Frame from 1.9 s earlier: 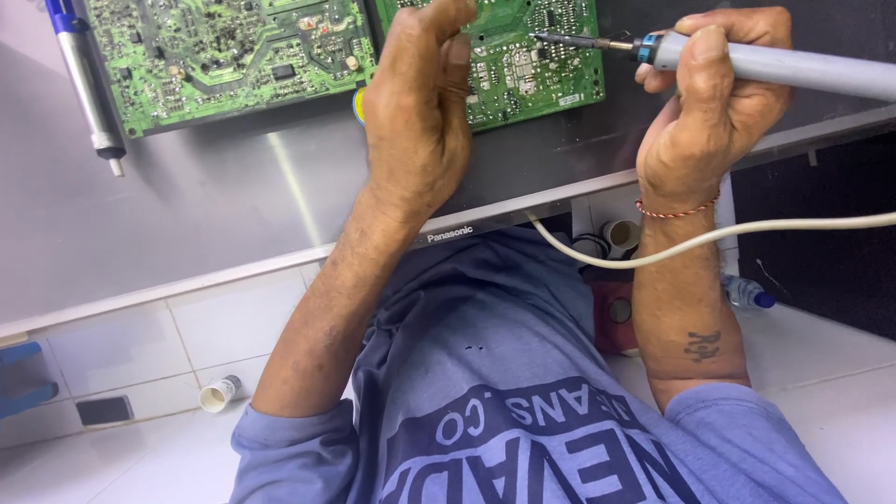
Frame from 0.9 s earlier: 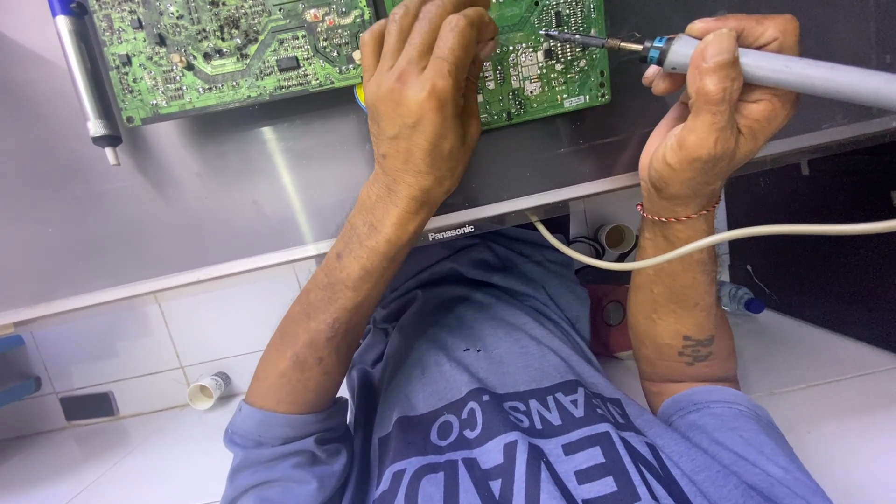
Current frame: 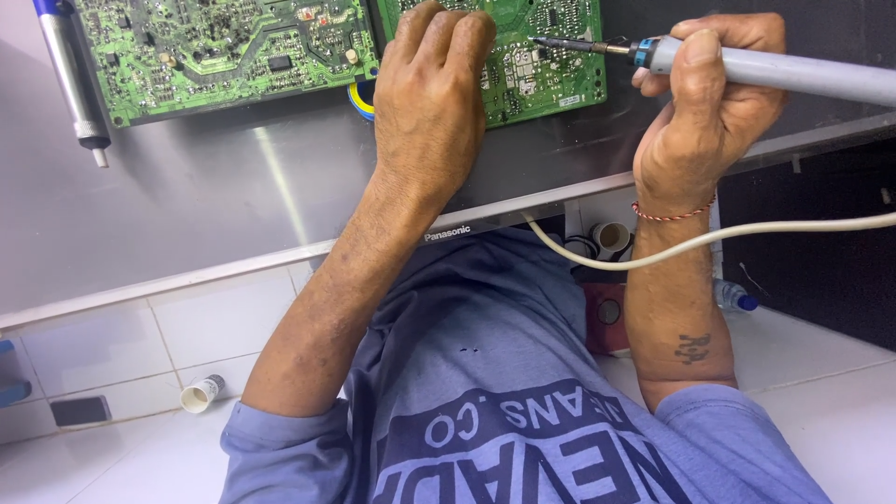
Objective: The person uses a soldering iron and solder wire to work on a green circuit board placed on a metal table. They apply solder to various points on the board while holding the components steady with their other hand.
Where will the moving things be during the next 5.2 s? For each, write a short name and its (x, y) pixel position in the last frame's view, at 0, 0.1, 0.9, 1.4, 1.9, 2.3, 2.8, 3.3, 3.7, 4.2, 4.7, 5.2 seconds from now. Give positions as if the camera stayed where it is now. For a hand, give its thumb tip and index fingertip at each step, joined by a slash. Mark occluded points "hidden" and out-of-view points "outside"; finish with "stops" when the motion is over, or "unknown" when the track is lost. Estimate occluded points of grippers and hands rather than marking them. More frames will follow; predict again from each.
left hand: (456, 49)/(476, 46) (461, 42)/(478, 43) (455, 59)/(480, 41) (461, 62)/(480, 35) (464, 57)/(481, 37) (461, 57)/(480, 39) (459, 58)/(479, 38) (468, 46)/(475, 49) (480, 28)/(481, 36) (492, 21)/(499, 26) (480, 38)/(495, 30) (466, 46)/(495, 23)
right hand: (705, 37)/(692, 39) (703, 37)/(690, 41) (696, 38)/(684, 41) (697, 36)/(685, 41) (696, 38)/(682, 43) (696, 39)/(687, 41) (697, 37)/(686, 42) (743, 39)/(723, 42) (746, 38)/(720, 47) (736, 36)/(713, 47) (716, 35)/(700, 44) (706, 35)/(694, 42)

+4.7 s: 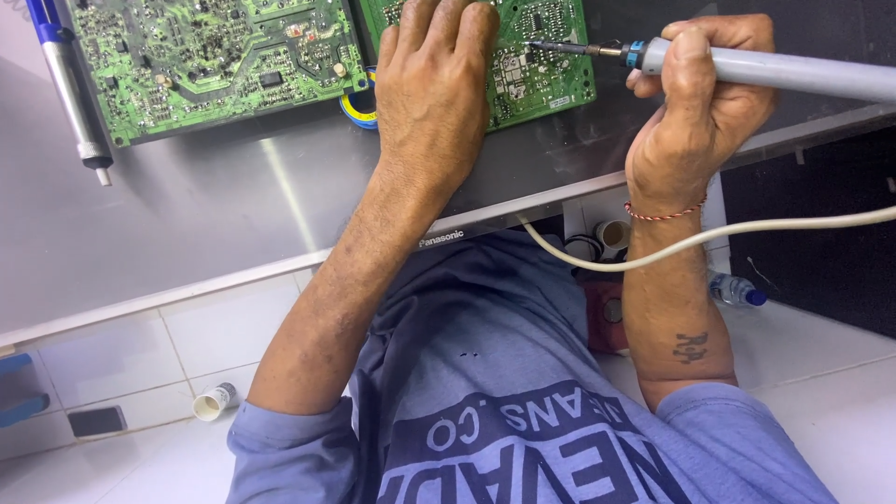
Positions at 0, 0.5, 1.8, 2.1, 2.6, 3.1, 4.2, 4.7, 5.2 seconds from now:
left hand: (465, 45)/(479, 37) (452, 54)/(478, 30) (468, 42)/(474, 43) (457, 54)/(471, 48) (464, 46)/(473, 50) (453, 59)/(473, 51) (454, 53)/(477, 47) (449, 66)/(472, 49) (443, 66)/(472, 51)
right hand: (695, 35)/(682, 43) (686, 35)/(676, 41) (709, 50)/(696, 50) (702, 48)/(691, 52) (700, 44)/(687, 48) (687, 41)/(677, 47) (687, 45)/(677, 47) (685, 44)/(675, 48) (680, 52)/(672, 49)

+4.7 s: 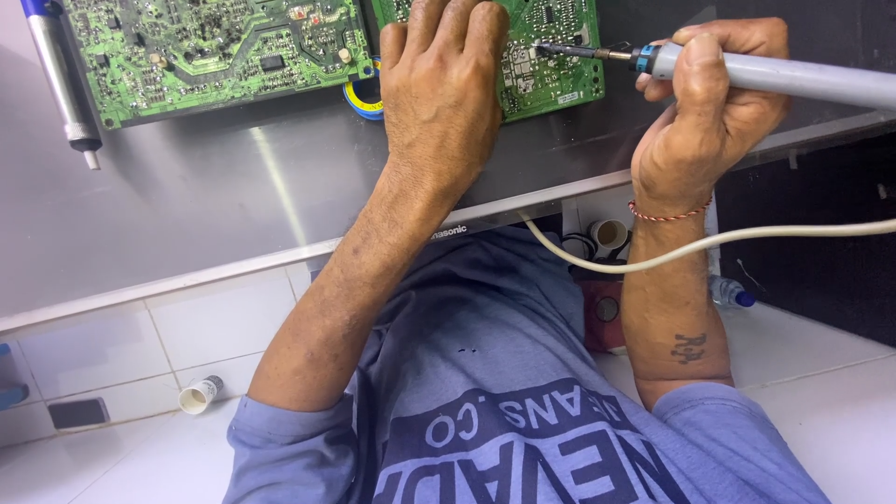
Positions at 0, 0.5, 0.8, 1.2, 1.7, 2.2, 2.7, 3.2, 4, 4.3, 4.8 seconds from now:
blue and yellow solder wire spool: (367, 95) (367, 95) (367, 95) (367, 95) (367, 95) (367, 95) (367, 95) (324, 114) (376, 152) (389, 147) (389, 147)
left hand: (459, 57)/(485, 40) (453, 57)/(484, 42) (459, 44)/(484, 44) (470, 35)/(482, 38) (494, 65)/(493, 68) (508, 76)/(500, 90) (474, 130)/(459, 138) (428, 164)/(418, 165) (502, 158)/(495, 159) (504, 146)/(499, 139) (522, 123)/(515, 128)
right hand: (703, 42)/(691, 46) (699, 50)/(688, 47) (697, 51)/(689, 47) (723, 52)/(713, 53) (718, 52)/(707, 51) (764, 81)/(746, 85) (754, 87)/(739, 90) (767, 90)/(747, 87) (773, 86)/(750, 87) (768, 89)/(747, 91) (750, 93)/(737, 92)

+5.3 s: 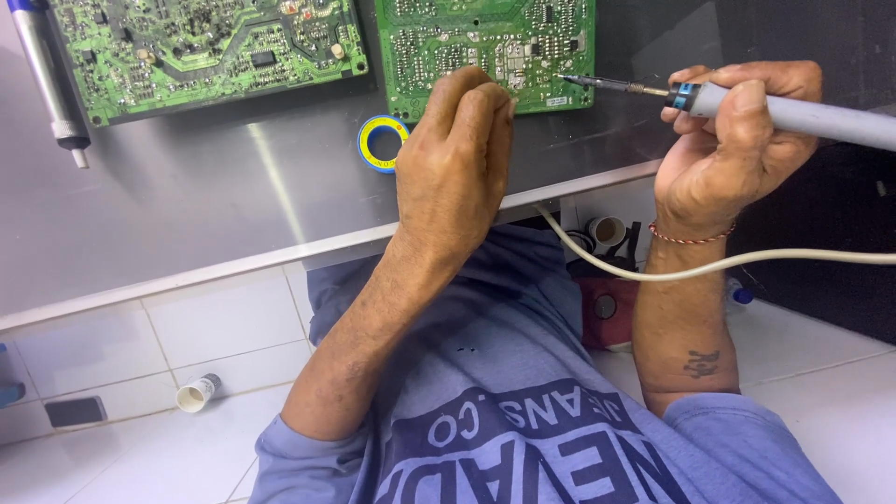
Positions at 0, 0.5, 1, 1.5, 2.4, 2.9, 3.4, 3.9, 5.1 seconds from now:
right hand: (743, 88)/(734, 88) (735, 88)/(726, 89) (733, 86)/(721, 86) (718, 85)/(706, 83) (713, 88)/(706, 81) (713, 85)/(702, 82) (713, 87)/(704, 83) (741, 87)/(728, 87) (737, 86)/(724, 81)

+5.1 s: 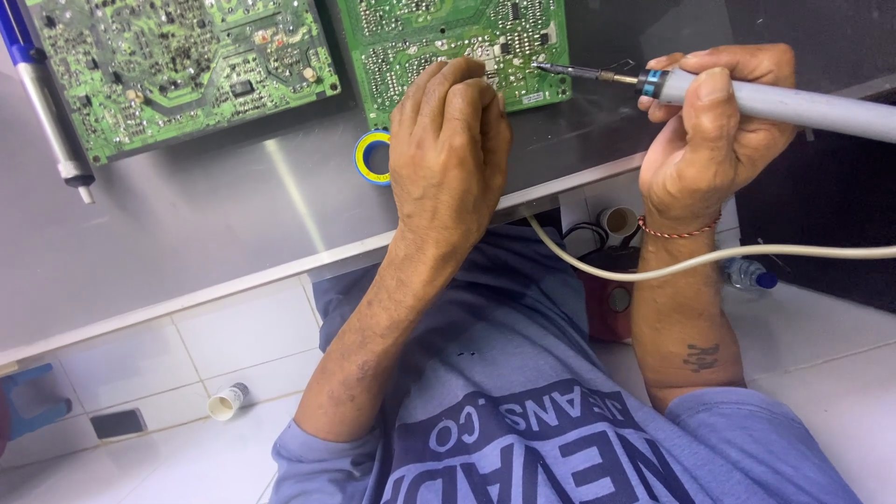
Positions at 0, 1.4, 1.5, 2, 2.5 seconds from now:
right hand: (710, 74)/(701, 69) (690, 80)/(685, 78) stops

